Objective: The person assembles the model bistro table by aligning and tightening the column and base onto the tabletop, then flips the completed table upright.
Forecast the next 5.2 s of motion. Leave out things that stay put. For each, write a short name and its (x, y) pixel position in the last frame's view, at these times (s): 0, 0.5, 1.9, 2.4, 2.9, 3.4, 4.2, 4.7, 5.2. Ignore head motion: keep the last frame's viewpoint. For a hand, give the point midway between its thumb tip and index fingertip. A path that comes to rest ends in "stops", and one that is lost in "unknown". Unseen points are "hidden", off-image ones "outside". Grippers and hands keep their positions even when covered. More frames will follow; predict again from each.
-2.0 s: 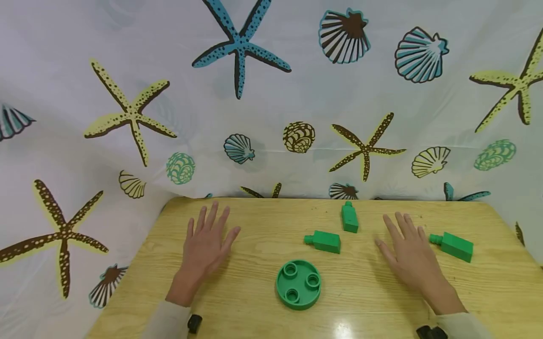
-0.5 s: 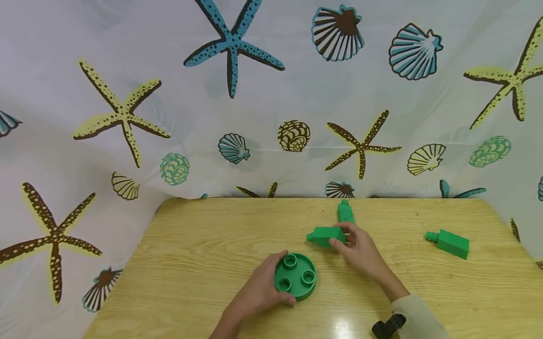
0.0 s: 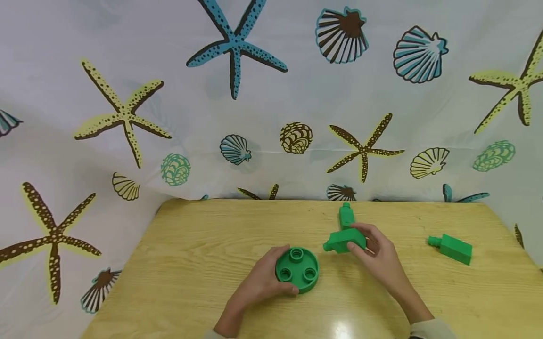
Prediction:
green square leg with threaded tip: (346, 241) (345, 244) (321, 260) (318, 263) (318, 264) (317, 266) (314, 268) (310, 268) (309, 267)
right hand: (328, 228) (328, 230) (303, 247) (299, 251) (303, 249) (302, 251) (304, 255) (295, 254) (292, 252)

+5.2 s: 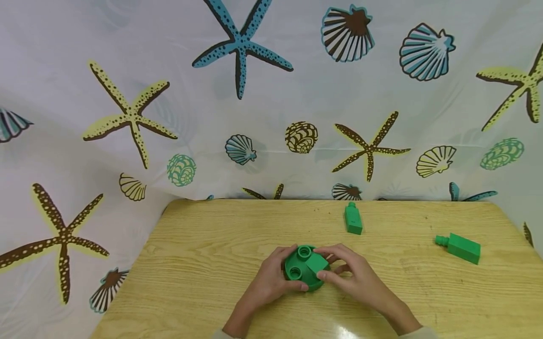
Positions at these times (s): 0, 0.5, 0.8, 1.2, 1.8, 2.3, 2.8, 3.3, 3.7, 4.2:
right hand: (298, 252) (299, 249) (299, 248) (295, 244) (297, 243) (308, 244) (310, 245) (314, 252) (307, 250) (304, 253)

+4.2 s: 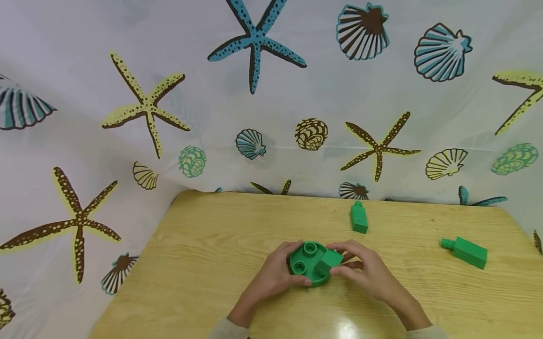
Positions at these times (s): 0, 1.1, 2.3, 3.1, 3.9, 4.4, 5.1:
green round top with three sockets: (309, 264) (311, 262) (313, 253) (311, 253) (315, 257) stops
green square leg with threaded tip: (327, 263) (328, 263) (304, 260) (294, 248) (298, 249) stops
green square leg with threaded tip: (359, 218) (359, 216) (368, 229) (365, 230) (341, 244) (338, 248) (336, 250)
left hand: (290, 250) (320, 250) (297, 250) (284, 233) (287, 234) stops
right hand: (309, 248) (338, 216) (348, 217) (348, 222) (324, 230) (318, 235) (314, 236)

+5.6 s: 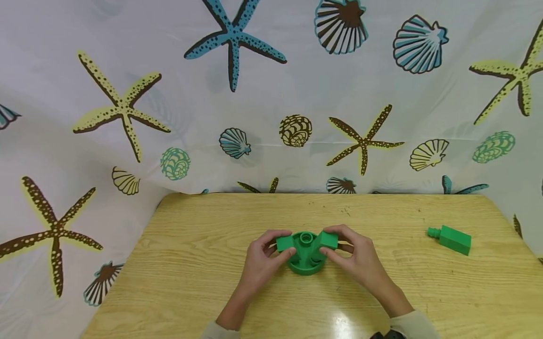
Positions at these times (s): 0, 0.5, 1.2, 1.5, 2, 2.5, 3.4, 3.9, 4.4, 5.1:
green square leg with threaded tip: (324, 246) (322, 248) (322, 248) (322, 248) (322, 250) (321, 253) (317, 254) (313, 253) (311, 251) (313, 247)
right hand: (302, 233) (300, 237) (300, 237) (304, 236) (307, 237) (310, 238) (303, 244) (294, 243) (297, 238) (293, 235)

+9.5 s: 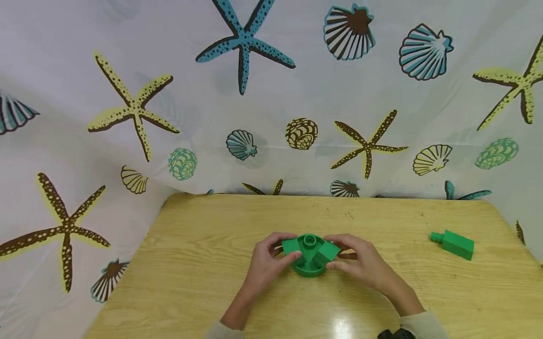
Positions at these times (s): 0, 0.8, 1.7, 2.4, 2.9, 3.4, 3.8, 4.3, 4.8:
green square leg with threaded tip: (294, 250) (292, 248) (299, 235) (303, 229) (307, 225) (311, 226) stops
green square leg with threaded tip: (326, 254) (326, 255) (323, 257) (305, 258) (299, 251) (297, 248) (296, 247) (295, 245) (296, 242)
green square leg with threaded tip: (455, 244) (455, 244) (456, 242) (455, 242) (453, 241) (439, 237) (425, 237) (404, 230) (382, 226)
left hand: (283, 236) (315, 245) (312, 245) (297, 248) (292, 241) (286, 234) (286, 233) (284, 231) (285, 228)
right hand: (306, 243) (357, 218) (424, 222) (430, 233) (429, 233) (413, 223) (400, 222) (380, 218) (360, 215)

